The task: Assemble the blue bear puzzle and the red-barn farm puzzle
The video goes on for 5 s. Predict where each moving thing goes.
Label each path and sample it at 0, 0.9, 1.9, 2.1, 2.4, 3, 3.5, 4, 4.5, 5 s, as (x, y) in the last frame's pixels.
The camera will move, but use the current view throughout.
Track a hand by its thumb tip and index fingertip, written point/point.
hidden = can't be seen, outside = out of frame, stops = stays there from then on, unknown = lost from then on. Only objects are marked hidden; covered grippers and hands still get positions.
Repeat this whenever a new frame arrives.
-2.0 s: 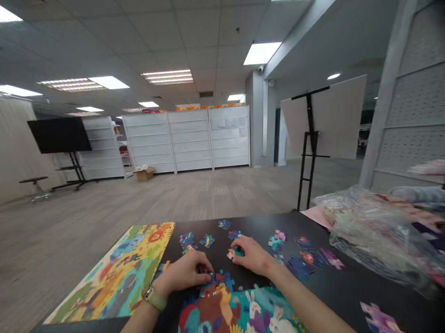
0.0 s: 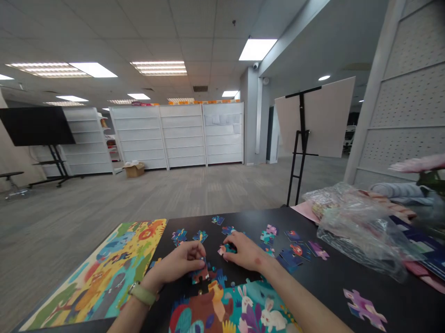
dark blue and brown puzzle piece: (200, 274) (192, 264) stops
blue and orange puzzle piece: (181, 245) (181, 246) (227, 274) (227, 275) (227, 276) (231, 277) (230, 273) (229, 272) (227, 264) (231, 260)
left hand: (207, 265)/(203, 260) (184, 250)/(185, 237) (212, 285)/(222, 275) (212, 287)/(223, 280) (214, 287)/(225, 279) (213, 286)/(231, 292) (214, 293)/(226, 278) (212, 290)/(224, 281) (227, 320)/(229, 289) (225, 307)/(231, 297)
right hand: (225, 255)/(224, 247) (227, 255)/(224, 247) (230, 272)/(233, 271) (233, 273)/(232, 271) (233, 276)/(232, 271) (233, 274)/(231, 268) (235, 289)/(231, 269) (236, 281)/(228, 261) (230, 263)/(225, 257) (249, 281)/(239, 260)

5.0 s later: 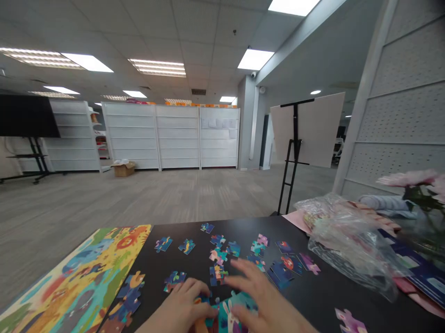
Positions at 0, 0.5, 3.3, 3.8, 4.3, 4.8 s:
pink and teal puzzle piece: (218, 256) (218, 256) (218, 256) (218, 256) (221, 246) (220, 251)
right hand: (236, 300)/(226, 274) (235, 277)/(225, 265) (254, 221)/(247, 220) (233, 250)/(221, 235) (230, 254)/(223, 241) (234, 257)/(225, 243)

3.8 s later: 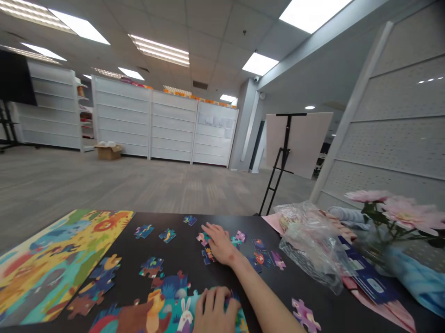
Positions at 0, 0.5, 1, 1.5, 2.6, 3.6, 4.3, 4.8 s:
pink and teal puzzle piece: (203, 239) (194, 236) (192, 241) (162, 252) (196, 280) (211, 284) (212, 288) (215, 290)
right hand: (212, 243)/(203, 229) (209, 247)/(204, 235) (212, 250)/(206, 236) (201, 253)/(199, 244) (211, 270)/(204, 273) (211, 282)/(213, 271) (211, 289)/(209, 263) (212, 287)/(211, 273)

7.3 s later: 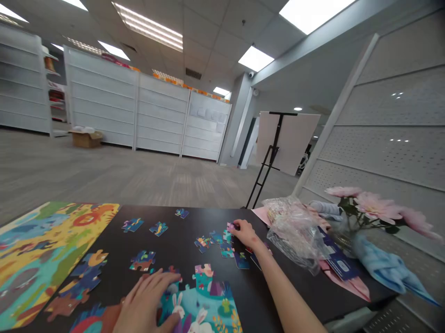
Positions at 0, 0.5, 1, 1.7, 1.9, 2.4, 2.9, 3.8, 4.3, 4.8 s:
pink patterned puzzle piece: (232, 228) (231, 228) (216, 274) (214, 276) (214, 276) (203, 248) stops
dark purple puzzle piece: (266, 249) (266, 249) (266, 249) (266, 249) (266, 249) (266, 249) (270, 254) (219, 274) (215, 283) (236, 277)

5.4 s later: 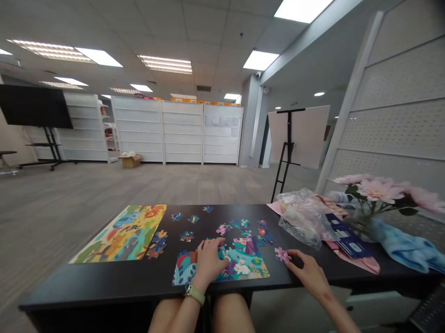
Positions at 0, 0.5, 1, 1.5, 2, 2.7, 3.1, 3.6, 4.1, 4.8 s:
teal patterned puzzle piece: (245, 223) (245, 223) (245, 223) (245, 223) (245, 221) (232, 235) (230, 240) (230, 240) (235, 233) (234, 233)
left hand: (225, 259)/(225, 241) (223, 257)/(226, 252) (224, 256)/(227, 252) (219, 255)/(222, 246) (218, 254)/(224, 245) (218, 253)/(223, 243) (221, 253)/(224, 245) (227, 255)/(229, 245) (226, 254)/(225, 241) (223, 253)/(223, 240)
right hand: (287, 259)/(286, 253) (291, 252)/(289, 253) (292, 252)/(289, 250) (290, 244)/(285, 241) (247, 224)/(246, 219) (233, 231)/(231, 231) (232, 237)/(230, 237) (233, 238)/(231, 238) (237, 232)/(233, 226) (239, 233)/(232, 225)

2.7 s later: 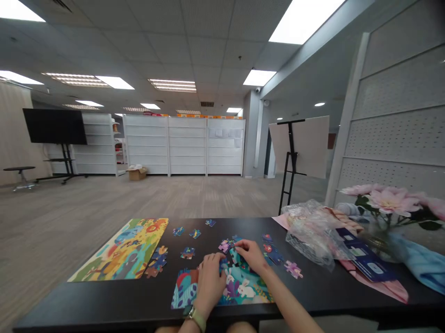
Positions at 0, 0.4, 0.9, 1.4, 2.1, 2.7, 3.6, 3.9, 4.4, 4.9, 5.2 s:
left hand: (220, 272)/(225, 261) (223, 273)/(226, 263) (229, 275)/(232, 263) stops
right hand: (236, 247)/(233, 248) (235, 254)/(233, 254) (236, 255)/(234, 255) (240, 248)/(235, 242) (243, 249)/(234, 241) (236, 254)/(231, 240) (238, 256)/(232, 254) (238, 256)/(232, 255) (240, 255)/(232, 253) (241, 266)/(230, 256) (242, 267)/(230, 256)

